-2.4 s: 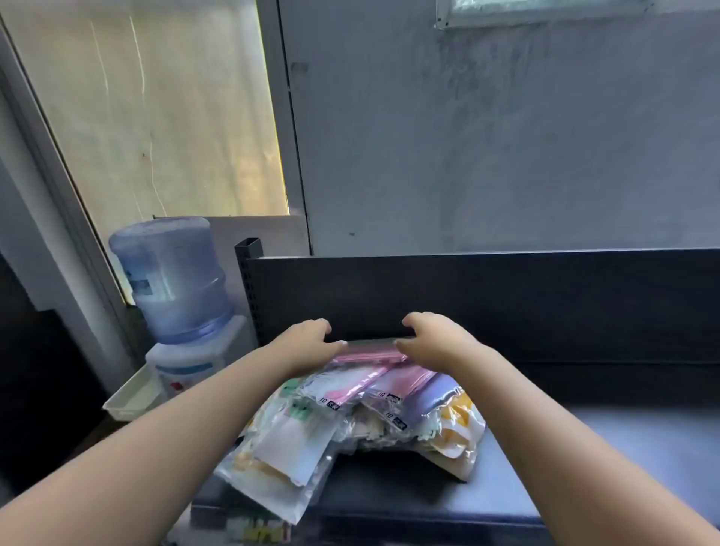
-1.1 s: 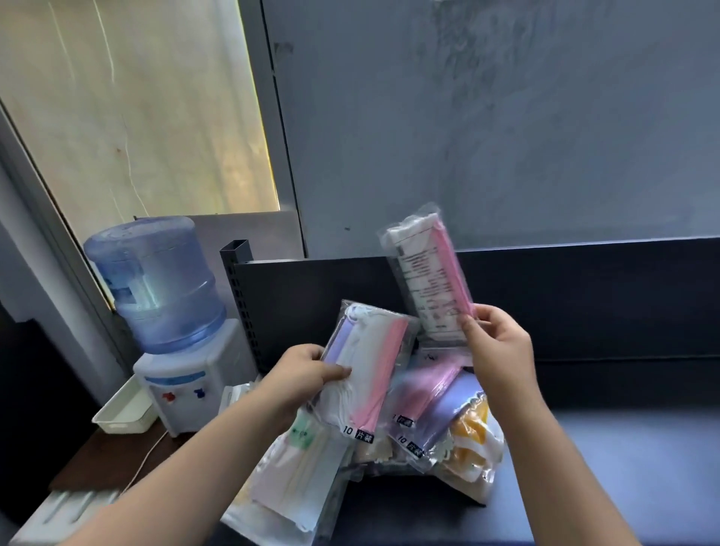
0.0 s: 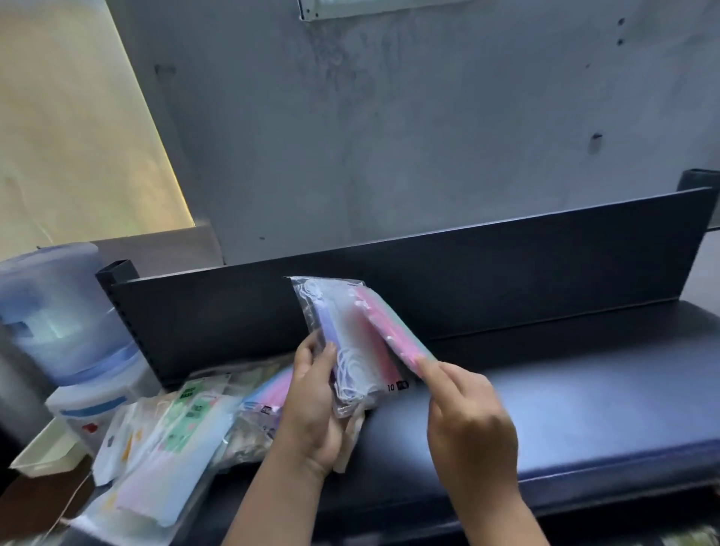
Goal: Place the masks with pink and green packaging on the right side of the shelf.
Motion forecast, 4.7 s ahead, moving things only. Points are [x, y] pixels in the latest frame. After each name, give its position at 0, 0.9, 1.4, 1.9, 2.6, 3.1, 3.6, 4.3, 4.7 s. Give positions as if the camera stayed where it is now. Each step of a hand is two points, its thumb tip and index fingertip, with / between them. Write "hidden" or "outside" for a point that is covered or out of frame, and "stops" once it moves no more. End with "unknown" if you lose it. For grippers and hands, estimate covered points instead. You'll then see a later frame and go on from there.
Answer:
purple, white and pink mask pack: [347, 341] [629, 310] outside outside outside outside stops
pink and green mask pack: [391, 329] [647, 348] outside outside outside outside outside outside outside
left hand: [339, 343]/[341, 330] [599, 364]/[582, 333] outside/[710, 342] outside/[697, 350] outside/[717, 362] outside/[704, 335] outside outside/[719, 301] [647, 267]/[655, 286]
right hand: [454, 398]/[427, 359] [618, 351]/[619, 343] outside outside outside outside outside outside outside

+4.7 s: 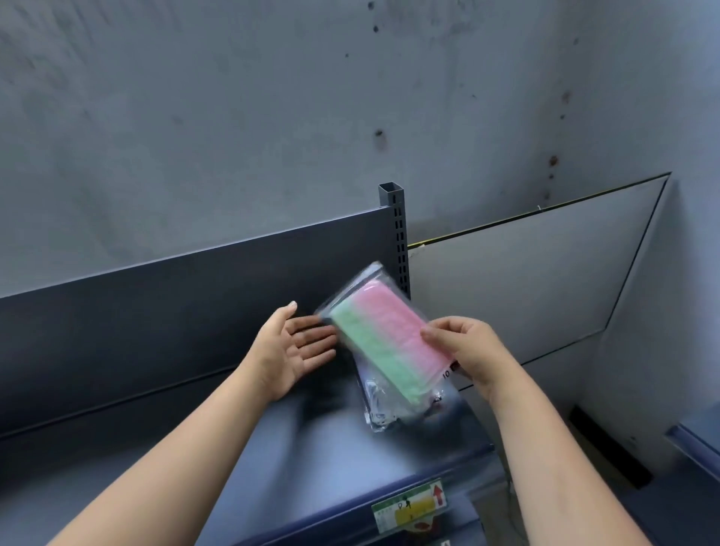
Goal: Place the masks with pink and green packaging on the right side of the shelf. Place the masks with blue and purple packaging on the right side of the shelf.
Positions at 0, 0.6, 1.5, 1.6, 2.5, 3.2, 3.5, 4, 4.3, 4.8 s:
pink and green mask pack: [388, 338] [389, 366] [416, 349] stops
left hand: [302, 306]/[323, 323] [379, 398]/[368, 372] [158, 431]/[143, 398] [150, 434]/[129, 405] outside outside outside outside outside outside
right hand: [422, 337]/[423, 340] [413, 371]/[418, 356] [195, 407]/[225, 361] [177, 418]/[207, 371] outside outside outside outside outside outside

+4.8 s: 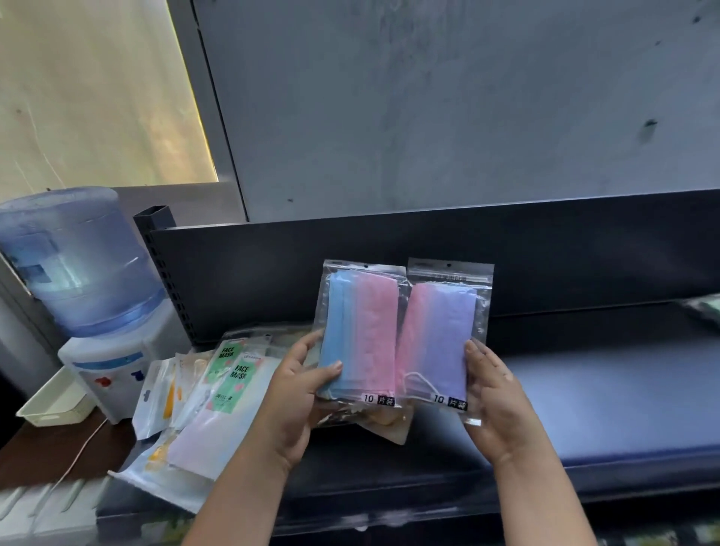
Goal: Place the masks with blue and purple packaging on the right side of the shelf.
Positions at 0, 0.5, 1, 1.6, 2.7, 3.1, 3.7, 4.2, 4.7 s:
blue and pink mask pack: [360, 334] [490, 320] [571, 316] [699, 313] outside outside outside outside outside
pink and purple mask pack: [441, 340] [566, 318] [654, 322] outside outside outside hidden hidden hidden
left hand: [341, 368]/[332, 333] [488, 358]/[475, 323] [568, 346]/[560, 316] [705, 331]/[685, 315] outside outside outside outside outside/[712, 292]
right hand: [462, 349]/[450, 342] [601, 335]/[581, 327] [700, 352]/[670, 318] outside outside outside outside outside outside

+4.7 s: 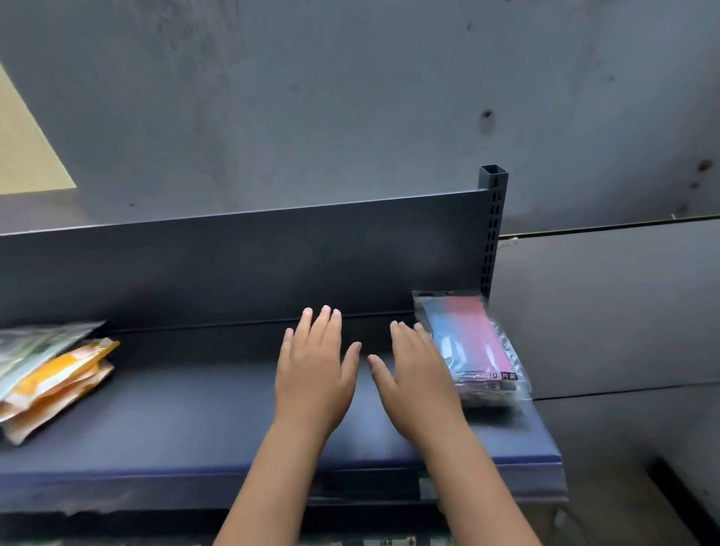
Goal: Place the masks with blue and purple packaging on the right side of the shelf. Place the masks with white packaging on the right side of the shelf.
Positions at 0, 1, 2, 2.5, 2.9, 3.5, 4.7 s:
pastel white face mask pack with green label: outside outside outside outside outside outside [128, 377]
white face mask pack with blue characters: hidden outside outside outside outside outside [74, 356]
left hand: [355, 344]/[335, 311] [44, 367]/[62, 342] outside outside outside outside outside
right hand: [374, 352]/[396, 318] [74, 367]/[115, 335] outside outside outside outside [113, 395]/[129, 366]

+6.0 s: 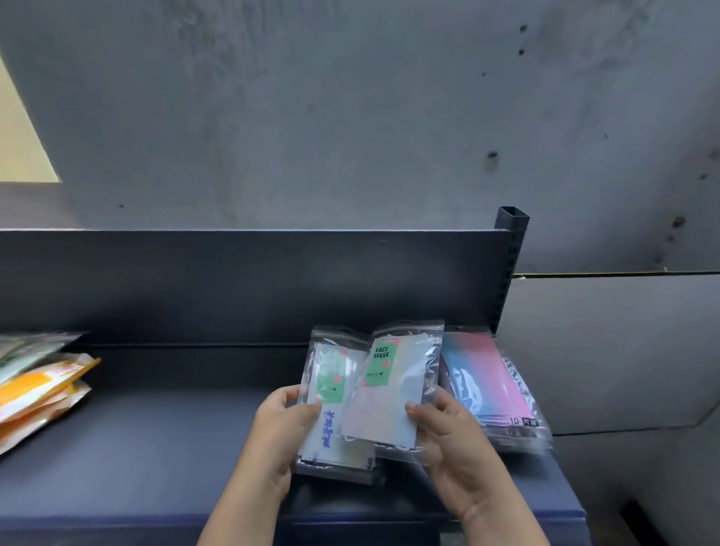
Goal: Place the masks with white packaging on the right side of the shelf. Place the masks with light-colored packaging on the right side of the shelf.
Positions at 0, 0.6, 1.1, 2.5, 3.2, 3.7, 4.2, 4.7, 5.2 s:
pastel white face mask pack with green label: [390, 388] [400, 369] [379, 387] [370, 378] stops
white face mask pack with blue characters: [335, 405] [357, 392] hidden hidden hidden hidden hidden hidden hidden
left hand: [318, 404]/[318, 395] [345, 380]/[353, 372] [353, 394]/[336, 369] [348, 375]/[329, 352] [175, 354]/[183, 325] [76, 375]/[73, 345] outside outside outside
right hand: [404, 413]/[395, 390] [429, 391]/[417, 364] [407, 409]/[394, 379] [372, 379]/[381, 345] [229, 359]/[271, 328] [105, 380]/[152, 346] outside/[1, 341] outside outside

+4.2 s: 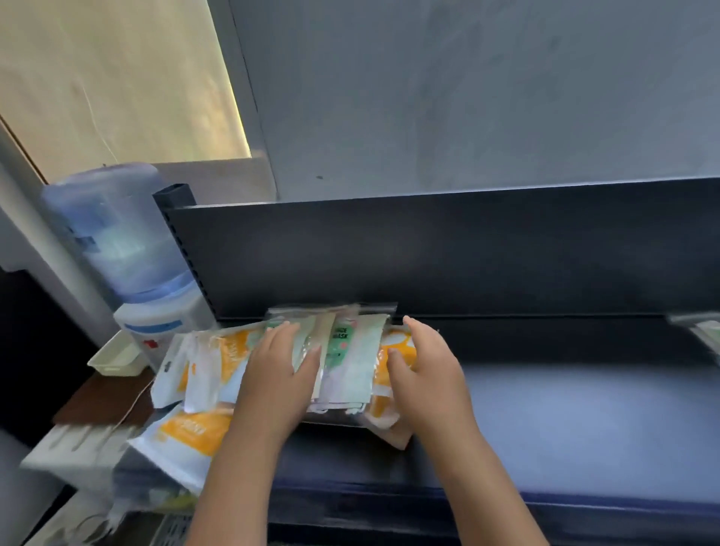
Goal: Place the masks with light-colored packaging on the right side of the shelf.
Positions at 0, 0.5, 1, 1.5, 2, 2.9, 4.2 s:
pale blue face mask pack with circle prints: [281, 343] [281, 343] [275, 360] [281, 361] [246, 343] [391, 345] outside
cream face mask pack with star print: [321, 351] [321, 351] [313, 357] [316, 341] [332, 344] [494, 344] outside
left hand: [313, 347]/[295, 322] [242, 367]/[234, 341] [250, 391]/[237, 347] [257, 372]/[248, 357] [220, 337]/[214, 342] [359, 349]/[365, 331] outside/[713, 369]
right hand: [399, 348]/[403, 313] [298, 360]/[312, 334] [286, 361]/[307, 344] [295, 361]/[291, 359] [326, 358]/[320, 345] [538, 379]/[528, 336] outside

